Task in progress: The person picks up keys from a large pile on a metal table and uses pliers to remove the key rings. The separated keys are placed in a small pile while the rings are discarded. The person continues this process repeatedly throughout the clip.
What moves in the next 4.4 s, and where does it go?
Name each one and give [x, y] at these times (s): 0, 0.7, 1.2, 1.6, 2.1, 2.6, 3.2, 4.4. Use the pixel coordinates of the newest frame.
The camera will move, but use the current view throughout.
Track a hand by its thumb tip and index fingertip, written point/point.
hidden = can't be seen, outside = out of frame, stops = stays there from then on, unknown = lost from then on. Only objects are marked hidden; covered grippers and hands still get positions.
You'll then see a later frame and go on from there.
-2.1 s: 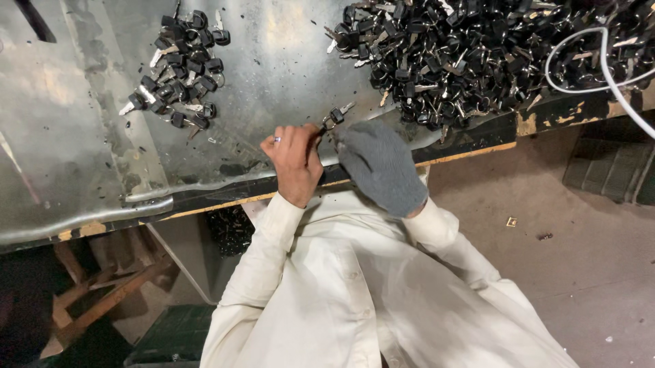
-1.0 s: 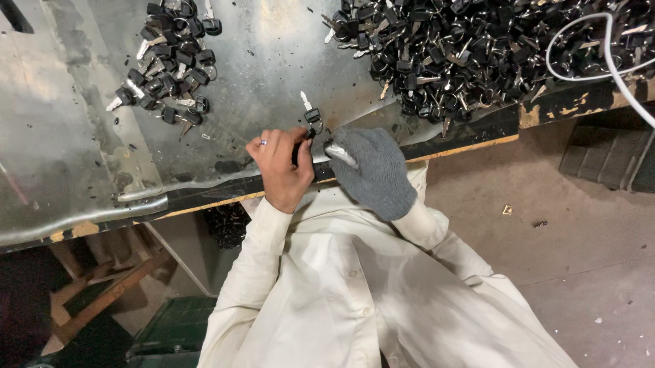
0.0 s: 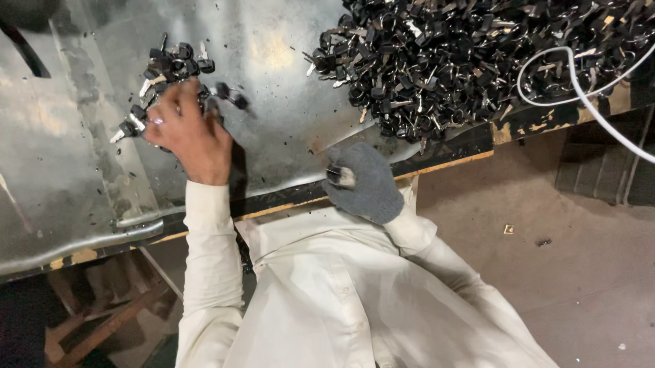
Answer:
hand cutter with white-wrapped handle: [341, 176] [350, 164] [352, 136] [330, 162] [336, 163] [327, 171] [330, 165] [340, 169]
black-headed keys on a ring: hidden [276, 135] [336, 120] [321, 136] [325, 140] [327, 135] [325, 136] [314, 161]
left hand: [215, 110]/[204, 80] [283, 141]/[277, 126] [320, 141]/[332, 124] [306, 163]/[311, 153] [310, 155]/[308, 144] [306, 162]/[314, 141] [308, 160]/[309, 142] [311, 179]/[306, 160]
right hand: [324, 182]/[328, 151] [331, 183]/[340, 149] [343, 141]/[361, 99] [329, 167]/[322, 143] [332, 165]/[327, 142] [328, 170]/[324, 153] [325, 167]/[324, 149] [335, 173]/[325, 158]

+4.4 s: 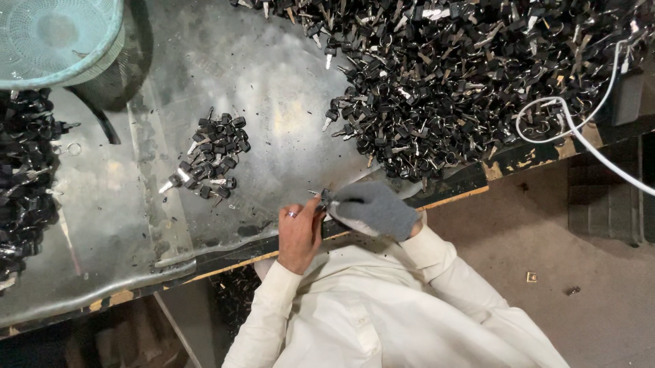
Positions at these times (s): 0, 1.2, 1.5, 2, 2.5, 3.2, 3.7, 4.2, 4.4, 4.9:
hand cutter with white-wrapped handle: [346, 202] [339, 196] [344, 195] [332, 207] [331, 200] [331, 207] [331, 199] [349, 182] [343, 187] [323, 197]
black-headed keys on a ring: [323, 198] [329, 176] [326, 180] [329, 177] [319, 180] [323, 186] [303, 199] [333, 185] [324, 171] [316, 174]
left hand: [322, 215]/[317, 197] [319, 198]/[322, 192] [318, 192]/[313, 183] [311, 206]/[318, 181] [314, 207]/[318, 187] [305, 208]/[306, 189] [305, 210]/[296, 192] [323, 196]/[319, 179] [313, 184]/[313, 176] [306, 190]/[309, 185]
right hand: [341, 206]/[333, 194] [335, 201]/[331, 183] [334, 195]/[330, 179] [331, 205]/[325, 185] [326, 199]/[324, 187] [329, 207]/[326, 193] [330, 204]/[325, 193] [342, 189]/[341, 162] [340, 194]/[344, 164] [321, 197]/[317, 179]

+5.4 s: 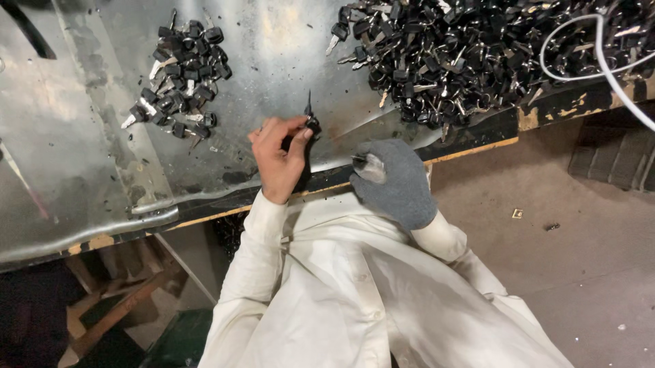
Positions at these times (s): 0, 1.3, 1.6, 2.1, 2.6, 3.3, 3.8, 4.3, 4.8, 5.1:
hand cutter with white-wrapped handle: [368, 167] [333, 137] [335, 135] [351, 155] [360, 142] [322, 149] [320, 160] [388, 128] [372, 134] [386, 120]
black-headed keys on a ring: [311, 123] [319, 111] [317, 117] [303, 142] [327, 156] [312, 118] [307, 132] hidden hidden hidden
black-headed keys on a ring: [339, 33] [339, 33] [339, 33] [339, 33] [339, 33] [339, 33] [339, 33] [339, 33] [292, 132] [358, 124]
left hand: [309, 131]/[305, 124] [310, 135]/[310, 130] [305, 138]/[305, 137] [292, 168]/[302, 146] [337, 169]/[332, 164] [309, 142]/[293, 120] [308, 155]/[295, 137] [305, 47]/[309, 18] [289, 122]/[289, 114] [351, 147]/[363, 133]
right hand: [353, 182]/[365, 148] [332, 146]/[331, 126] [326, 145]/[320, 125] [338, 173]/[341, 125] [340, 148]/[349, 98] [321, 149]/[317, 127] [326, 169]/[319, 148] [388, 129]/[385, 85] [352, 157]/[357, 121] [365, 133]/[370, 99]

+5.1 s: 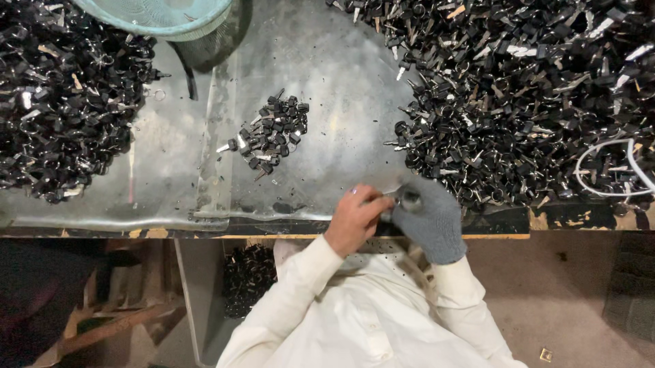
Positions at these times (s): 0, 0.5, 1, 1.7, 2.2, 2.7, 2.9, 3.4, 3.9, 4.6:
hand cutter with white-wrapped handle: [408, 198] [381, 202] [386, 203] [365, 208] [372, 214] [370, 209] [356, 213] [389, 207] [388, 197] [360, 205]
black-headed keys on a ring: [387, 194] [372, 179] [375, 184] [372, 180] [365, 185] [352, 184] [349, 188] [356, 192] [368, 178] [357, 192]
left hand: [378, 213]/[389, 203] [360, 199]/[365, 193] [360, 195]/[359, 187] [349, 203]/[359, 189] [350, 201]/[342, 178] [336, 201]/[338, 186] [342, 206]/[336, 185] [343, 191]/[358, 179] [358, 190]/[361, 183] [343, 207]/[347, 201]
right hand: [390, 205]/[398, 180] [379, 203]/[382, 187] [379, 203]/[381, 188] [366, 206]/[368, 190] [369, 219]/[370, 203] [367, 214]/[367, 199] [357, 218]/[355, 198] [367, 213]/[378, 183] [388, 187]/[402, 163] [358, 210]/[357, 194]

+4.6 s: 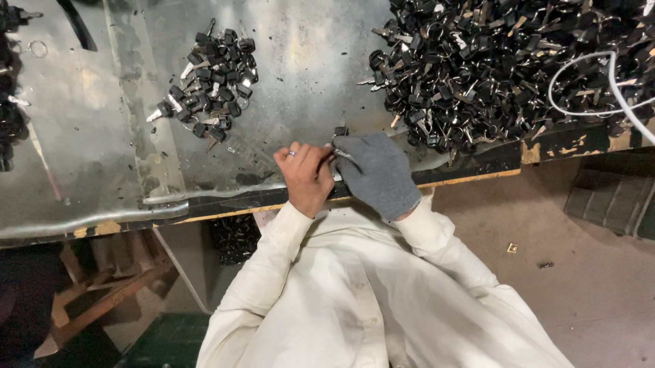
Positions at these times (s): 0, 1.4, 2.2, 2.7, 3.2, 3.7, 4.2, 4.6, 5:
hand cutter with white-wrapped handle: [345, 155] [343, 175] [327, 176] [411, 141] [383, 162] [384, 140] [344, 155] [351, 151] [354, 156]
black-headed keys on a ring: [339, 136] [331, 141] [323, 141] [251, 92] stops
black-headed keys on a ring: hidden [377, 55] [377, 55] [399, 46] [338, 160] [358, 109] [335, 130] [333, 129] [329, 133]
left hand: [324, 157]/[328, 150] [322, 154]/[303, 129] [321, 169]/[313, 151] [384, 46]/[391, 19] [332, 152]/[339, 139] [351, 130]/[356, 118] [321, 153]/[327, 146] [321, 153]/[325, 141] [319, 149]/[324, 135]
right hand: [343, 161]/[340, 143] [343, 183]/[338, 161] [328, 173]/[322, 153] [416, 140]/[405, 121] [362, 176]/[369, 139] [375, 145]/[391, 110] [341, 158]/[337, 141] [345, 160]/[348, 141] [347, 161]/[348, 134]

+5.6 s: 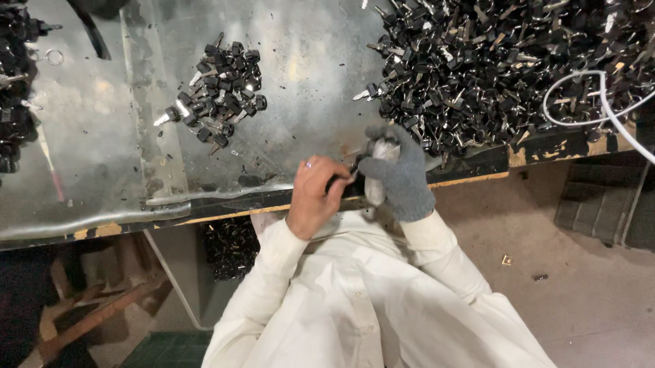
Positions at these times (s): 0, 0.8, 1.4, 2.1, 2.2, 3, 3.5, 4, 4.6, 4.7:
hand cutter with white-wrapped handle: [381, 164] [338, 149] [332, 159] [338, 148] [337, 164] [363, 176] [388, 159] [360, 167] [345, 176] [338, 173]
black-headed keys on a ring: [354, 169] [332, 120] [330, 127] [316, 131] [318, 133] [339, 184] [368, 160] [336, 142] stops
left hand: [345, 179]/[344, 173] [319, 145]/[325, 142] [314, 153]/[324, 133] [314, 154]/[313, 135] [308, 161]/[315, 140] [326, 195]/[336, 174] [356, 176]/[352, 165] [325, 157]/[324, 151] [323, 167]/[313, 143] [324, 168]/[315, 145]
right hand: [363, 161]/[371, 128] [336, 149]/[338, 133] [325, 157]/[326, 141] [329, 148]/[327, 133] [337, 168]/[334, 151] [347, 193]/[347, 148] [371, 160]/[375, 120] [352, 169]/[361, 148] [349, 184]/[347, 165] [339, 176]/[338, 158]

